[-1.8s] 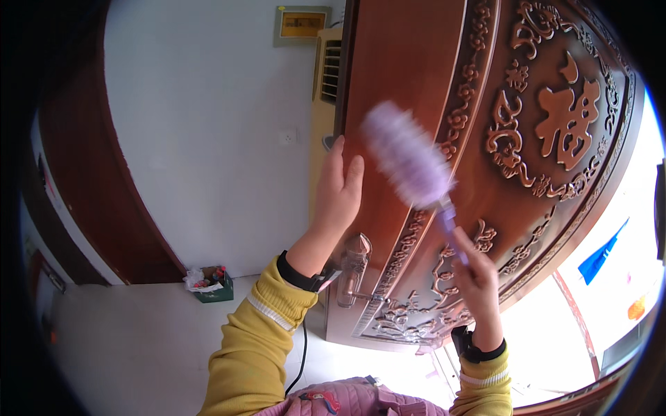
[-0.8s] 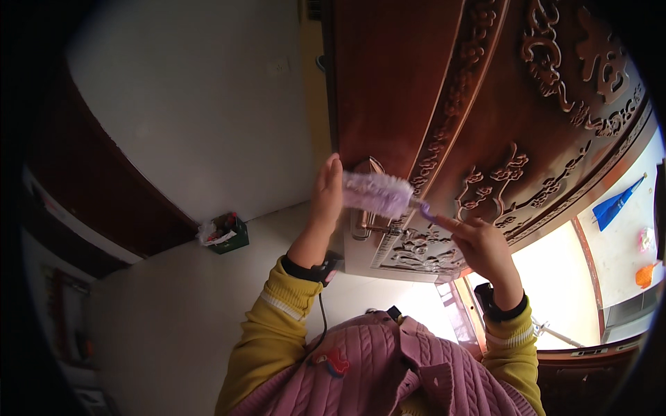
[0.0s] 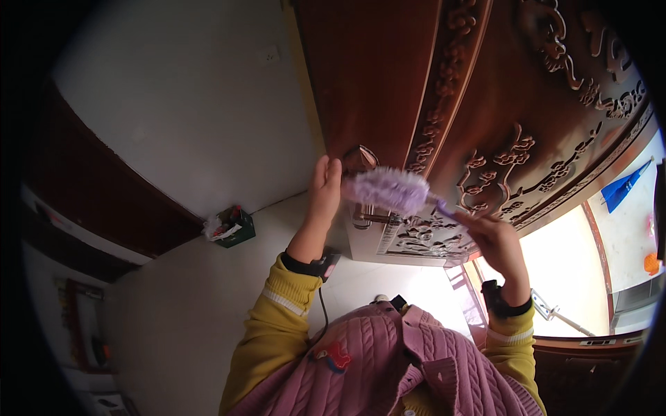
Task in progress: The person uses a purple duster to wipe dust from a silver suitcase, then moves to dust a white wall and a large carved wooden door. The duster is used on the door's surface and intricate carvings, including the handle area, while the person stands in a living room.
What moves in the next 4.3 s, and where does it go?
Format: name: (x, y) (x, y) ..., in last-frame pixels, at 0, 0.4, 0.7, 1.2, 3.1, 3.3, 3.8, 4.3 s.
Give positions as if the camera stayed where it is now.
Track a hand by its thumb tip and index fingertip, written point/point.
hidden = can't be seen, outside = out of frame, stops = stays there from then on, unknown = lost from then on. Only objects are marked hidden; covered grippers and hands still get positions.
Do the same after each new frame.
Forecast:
purple duster: (404, 194) (459, 151) (434, 176) (422, 224) (350, 391) (212, 188) outside outside
carved wooden door: (473, 125) (474, 117) (475, 120) (466, 155) (499, 123) (488, 116) (542, 111) (552, 85)
left hand: (335, 159)/(328, 156) (310, 132)/(302, 125) (303, 97)/(311, 93) (314, 107)/(312, 100) (343, 199)/(352, 163) (312, 186)/(321, 146) (337, 143)/(370, 108) (392, 27)/outside
right hand: (474, 232)/(463, 212) (509, 223)/(512, 198) (501, 233)/(496, 209) (472, 277)/(468, 255) (247, 320)/(274, 348) (192, 220)/(195, 230) (225, 96)/(223, 56) (280, 31)/outside

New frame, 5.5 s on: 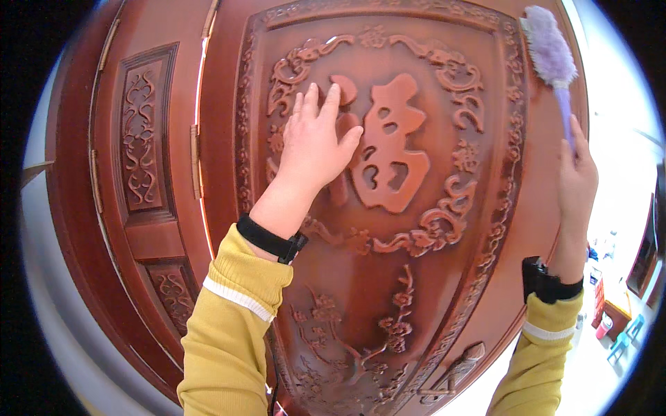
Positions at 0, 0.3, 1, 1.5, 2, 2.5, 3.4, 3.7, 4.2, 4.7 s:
purple duster: (555, 67) (323, 118) (357, 157) (541, 262) (495, 239) (472, 267) (335, 255) (458, 152) (318, 175) (259, 207)
left hand: (354, 130)/(332, 87) (326, 143)/(286, 89) (325, 176)/(310, 120) (424, 228)/(432, 184) (363, 233)/(350, 197) (410, 282)/(408, 239) (331, 249)/(310, 215) (304, 237)/(284, 209) (274, 245)/(254, 225) (241, 255)/(233, 250)
right hand: (566, 136)/(572, 113) (416, 184)/(403, 149) (405, 266)/(402, 220) (509, 318)/(531, 293) (466, 326)/(487, 294) (446, 351)/(467, 320) (369, 319)/(372, 279) (458, 253)/(473, 220) (363, 253)/(357, 223) (306, 259)/(293, 234)

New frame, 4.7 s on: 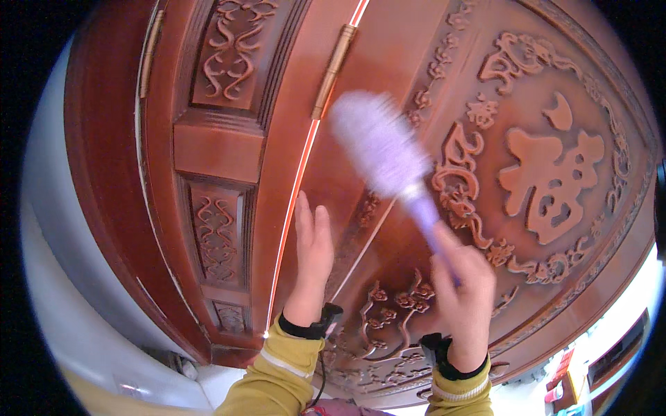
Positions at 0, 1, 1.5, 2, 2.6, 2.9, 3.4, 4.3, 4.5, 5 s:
purple duster: (395, 166) (360, 250) (337, 305) (373, 306) (409, 322) (440, 308) (476, 321) (544, 330) (495, 380) (497, 386)
left hand: (320, 209)/(301, 194) (329, 231)/(312, 211) (283, 231)/(276, 221) (332, 254)/(316, 233) (364, 268)/(348, 236) (403, 290)/(395, 254) (441, 314)/(449, 279) (490, 347)/(513, 323) (492, 350)/(514, 327) (492, 363)/(514, 341)
right hand: (438, 261)/(439, 226) (406, 286)/(402, 269) (354, 313)/(353, 303) (402, 328)/(400, 316) (441, 349)/(441, 335) (471, 355)/(473, 338) (505, 368)/(503, 353) (552, 387)/(554, 373) (520, 393)/(515, 391) (522, 402)/(516, 400)

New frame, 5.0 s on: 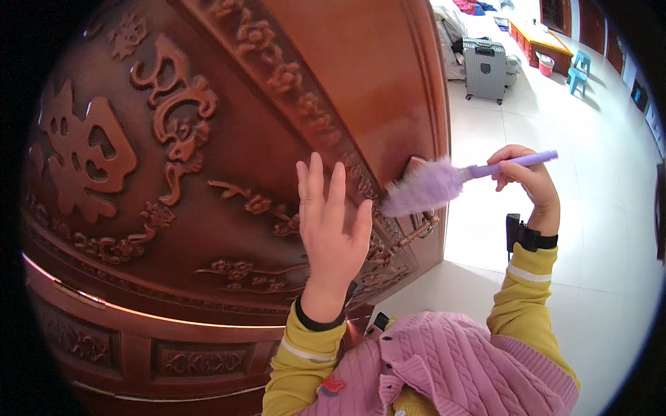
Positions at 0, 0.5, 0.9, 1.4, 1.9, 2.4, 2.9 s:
purple duster: (442, 181) (461, 189) (419, 137) (374, 223) (328, 245) (325, 265) (258, 269)
left hand: (366, 203)/(341, 162) (373, 210)/(361, 178) (352, 215)/(337, 189) (319, 240)/(315, 228) (290, 254)/(287, 245) (287, 268)/(287, 263) (235, 286)/(227, 279)
right hand: (500, 161)/(491, 161) (509, 170)/(500, 171) (518, 154)/(505, 142) (425, 215)/(417, 209) (387, 247)/(377, 242) (366, 267)/(356, 266) (323, 288)/(313, 274)

